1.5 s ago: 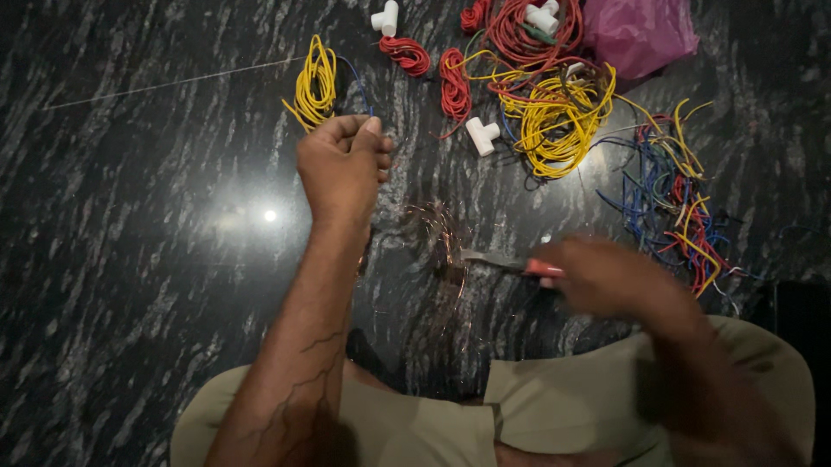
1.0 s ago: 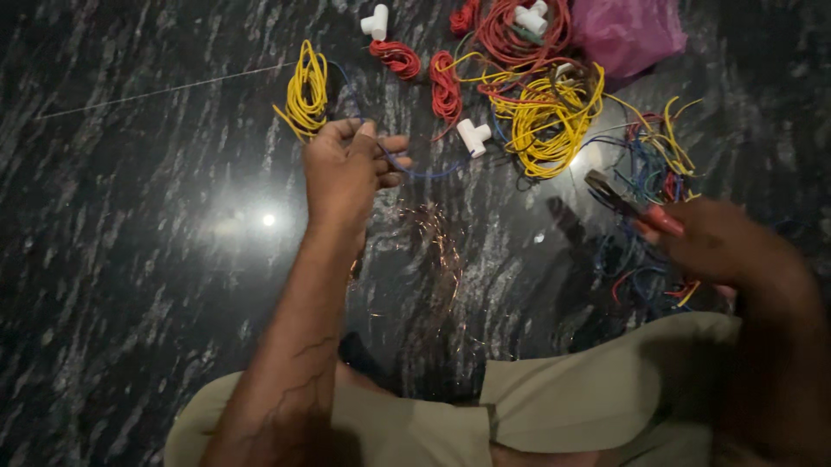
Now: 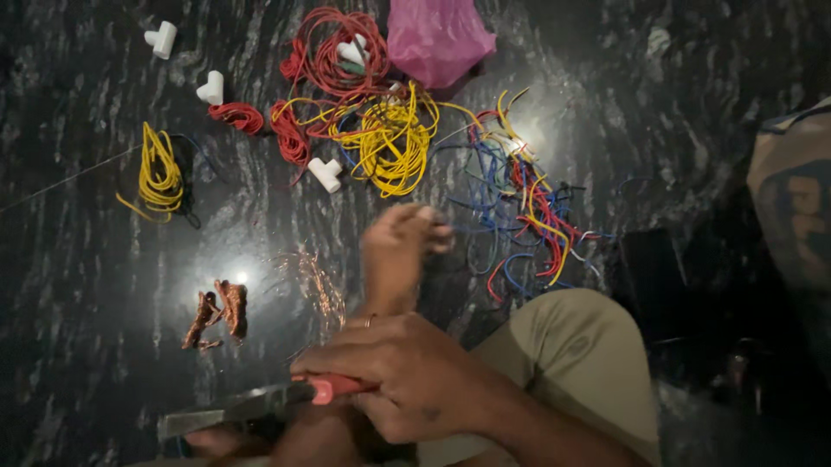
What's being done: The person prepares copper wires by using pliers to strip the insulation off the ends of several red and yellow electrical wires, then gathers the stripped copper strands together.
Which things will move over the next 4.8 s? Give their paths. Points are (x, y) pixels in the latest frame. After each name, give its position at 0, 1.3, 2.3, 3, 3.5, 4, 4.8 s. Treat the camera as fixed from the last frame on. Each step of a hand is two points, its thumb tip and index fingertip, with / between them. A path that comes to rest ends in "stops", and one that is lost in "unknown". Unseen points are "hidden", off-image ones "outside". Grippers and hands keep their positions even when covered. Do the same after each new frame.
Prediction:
red-handled pliers: (296, 393) (418, 251) (354, 274) (373, 258) (355, 271) (382, 261) (372, 277)
short blue insulated wire: hidden hidden (253, 204) (312, 233) (319, 230) (331, 224) (335, 235)
left hand: (427, 212)/(428, 202) (371, 154)/(353, 148) (261, 222)/(266, 225) (323, 254)/(324, 246) (325, 238)/(323, 250) (328, 233)/(337, 240) (331, 242)/(335, 248)
right hand: (353, 394)/(302, 366) (413, 270)/(406, 261) (361, 312)/(352, 294) (372, 284)/(369, 277) (357, 301)/(347, 296) (385, 292)/(382, 272) (371, 300)/(374, 322)

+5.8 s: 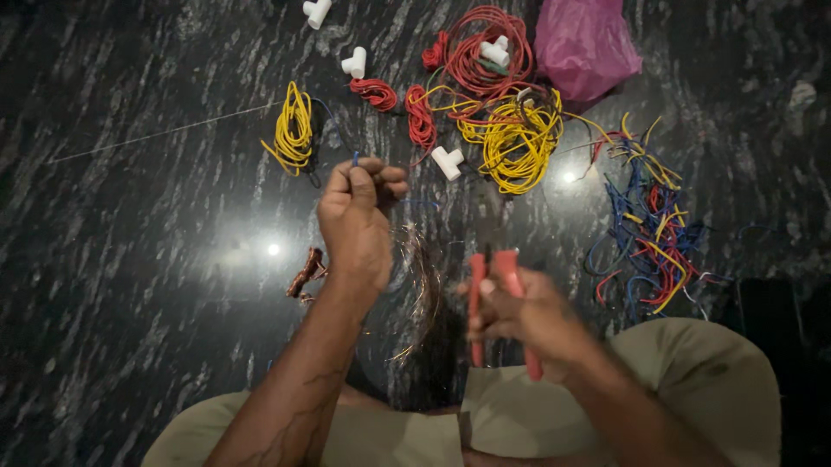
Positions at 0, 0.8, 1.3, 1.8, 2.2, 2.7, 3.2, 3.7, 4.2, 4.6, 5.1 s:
red-handled pliers: (493, 262) (476, 259) (478, 254) (487, 249) (486, 250) (486, 249) (482, 251) (482, 252) (488, 255) (516, 251) (477, 248)
short blue insulated wire: (357, 166) (386, 171) (431, 285) (457, 271) (463, 258) (459, 259) (454, 260) (451, 260) (418, 263) (433, 215) (437, 193)
left hand: (359, 167)/(376, 166) (391, 178)/(409, 176) (425, 180)/(432, 212) (456, 222)/(454, 217) (458, 219)/(457, 210) (457, 220)/(457, 211) (458, 220)/(458, 213) (456, 219)/(456, 212) (457, 225)/(457, 230) (447, 209)/(444, 204) (415, 205)/(413, 179)
right hand: (485, 288)/(471, 291) (460, 286)/(454, 282) (482, 277)/(476, 260) (485, 274)/(484, 262) (476, 271)/(477, 287) (479, 268)/(476, 269) (476, 274)/(479, 273) (474, 274)/(473, 275) (472, 275)/(480, 277) (507, 263)/(499, 257) (472, 281)/(468, 265)

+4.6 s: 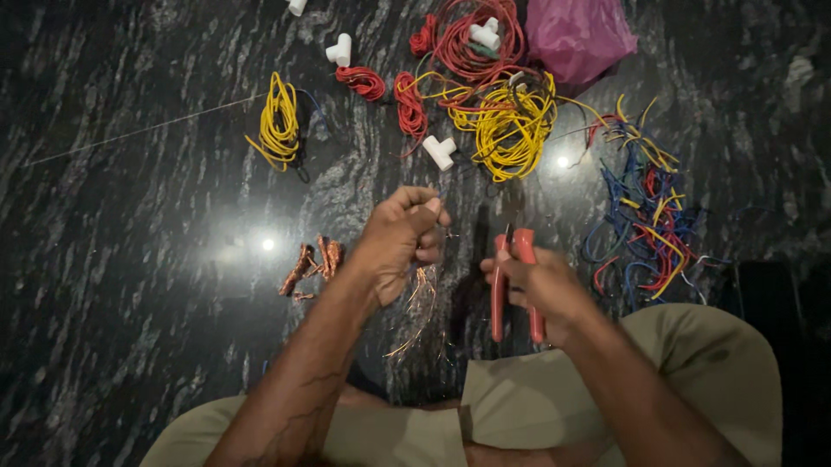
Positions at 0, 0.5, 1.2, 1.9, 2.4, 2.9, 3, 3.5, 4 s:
red-handled pliers: (512, 243) (472, 241) (473, 236) (468, 235) (473, 233) (481, 232) (478, 235) (486, 248) (496, 235)
short blue insulated wire: (426, 208) (430, 185) (439, 197) (451, 198) (456, 192) (454, 195) (449, 204) (460, 213) (447, 208)
left hand: (441, 201)/(437, 196) (408, 198)/(405, 172) (437, 204)/(444, 214) (432, 217)/(440, 224) (444, 207)/(438, 219) (468, 229)/(432, 227) (460, 224)/(430, 233) (464, 226)/(441, 237) (468, 227)/(413, 242)
right hand: (503, 255)/(495, 249) (467, 274)/(463, 257) (474, 267)/(478, 264) (480, 262)/(473, 241) (487, 260)/(481, 232) (499, 265)/(493, 254) (488, 266)/(487, 262) (472, 266)/(466, 280) (485, 250)/(474, 258)

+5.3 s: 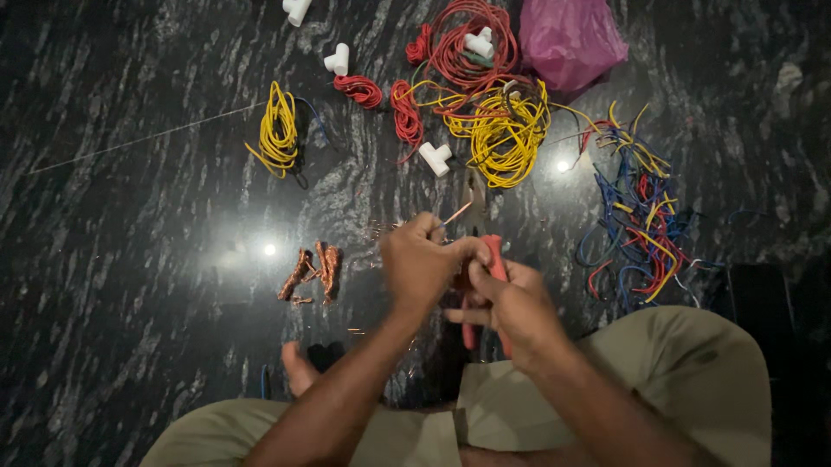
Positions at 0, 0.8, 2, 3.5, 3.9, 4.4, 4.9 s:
red-handled pliers: (483, 243) (474, 240) (466, 242) (478, 239) (478, 237) (480, 240) (480, 251)
short blue insulated wire: (451, 218) (439, 188) (435, 188) (439, 192) (438, 193) (435, 196) (433, 205)
left hand: (480, 239)/(433, 252) (430, 194)/(434, 205) (430, 195)/(428, 198) (436, 199)/(438, 209) (438, 201)/(437, 213) (467, 213)/(427, 223) (473, 218)/(424, 234)
right hand: (475, 265)/(465, 275) (472, 273)/(467, 265) (463, 267)/(468, 263) (473, 264)/(469, 259) (475, 261)/(474, 245) (470, 257)/(475, 248) (466, 269)/(468, 283)

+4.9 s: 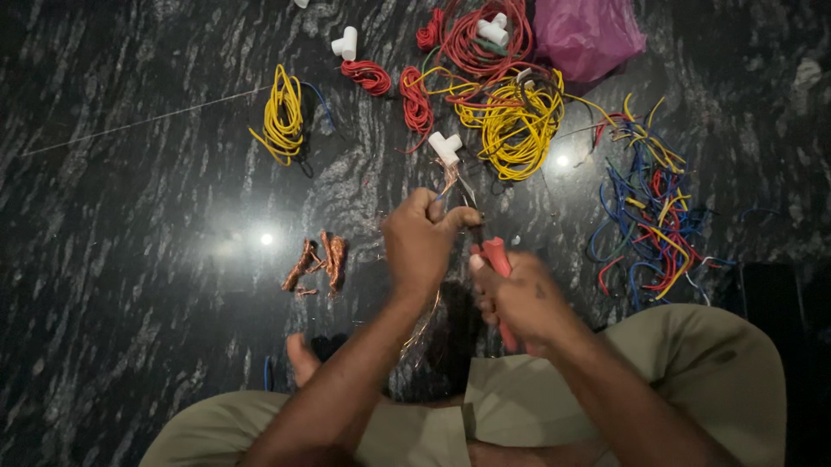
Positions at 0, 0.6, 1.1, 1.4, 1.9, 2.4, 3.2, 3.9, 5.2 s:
red-handled pliers: (486, 244) (488, 241) (535, 235) (486, 280) (496, 259) (504, 235) (496, 239) (492, 281) (497, 257)
short blue insulated wire: (439, 196) (444, 207) (316, 144) (314, 132) (414, 154) (455, 177) (444, 201) hidden (438, 220)
left hand: (479, 210)/(429, 226) (484, 209)/(435, 241) (342, 142)/(344, 163) (328, 147)/(344, 156) (415, 165)/(428, 176) (452, 190)/(458, 197) (494, 215)/(433, 233) (382, 178)/(396, 184) (436, 223)/(434, 227)
right hand: (471, 261)/(473, 276) (474, 250)/(474, 278) (547, 249)/(540, 249) (489, 307)/(513, 312) (494, 284)/(491, 280) (499, 257)/(494, 250) (482, 248)/(486, 274) (488, 303)/(502, 301) (498, 287)/(495, 282)

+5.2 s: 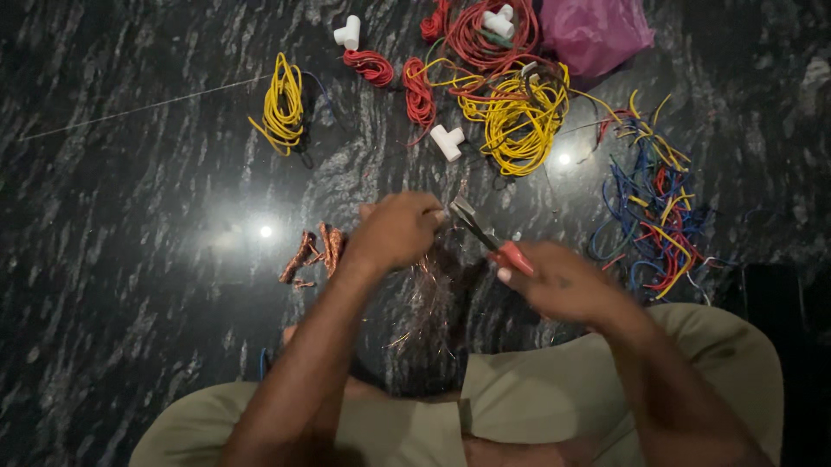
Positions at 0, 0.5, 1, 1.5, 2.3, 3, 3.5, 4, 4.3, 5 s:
red-handled pliers: (501, 250) (502, 233) (585, 190) (491, 279) (498, 243) (513, 224) (493, 271) (513, 265) (488, 253) (499, 242)
short blue insulated wire: (443, 213) (443, 195) (421, 180) (381, 156) (420, 192) hidden hidden hidden hidden hidden
left hand: (441, 216)/(438, 219) (440, 205)/(438, 207) (416, 193)/(415, 188) (381, 165)/(381, 168) (420, 199)/(416, 199) (412, 223)/(409, 222) (347, 195)/(342, 199) (352, 195)/(357, 187) (402, 229)/(404, 223) (392, 229)/(394, 223)
right hand: (502, 281)/(498, 276) (504, 257)/(512, 271) (557, 195)/(554, 212) (493, 304)/(500, 298) (498, 271)/(494, 260) (499, 237)/(501, 250) (498, 293)/(515, 294) (519, 293)/(523, 286) (496, 280)/(482, 254) (493, 258)/(499, 258)

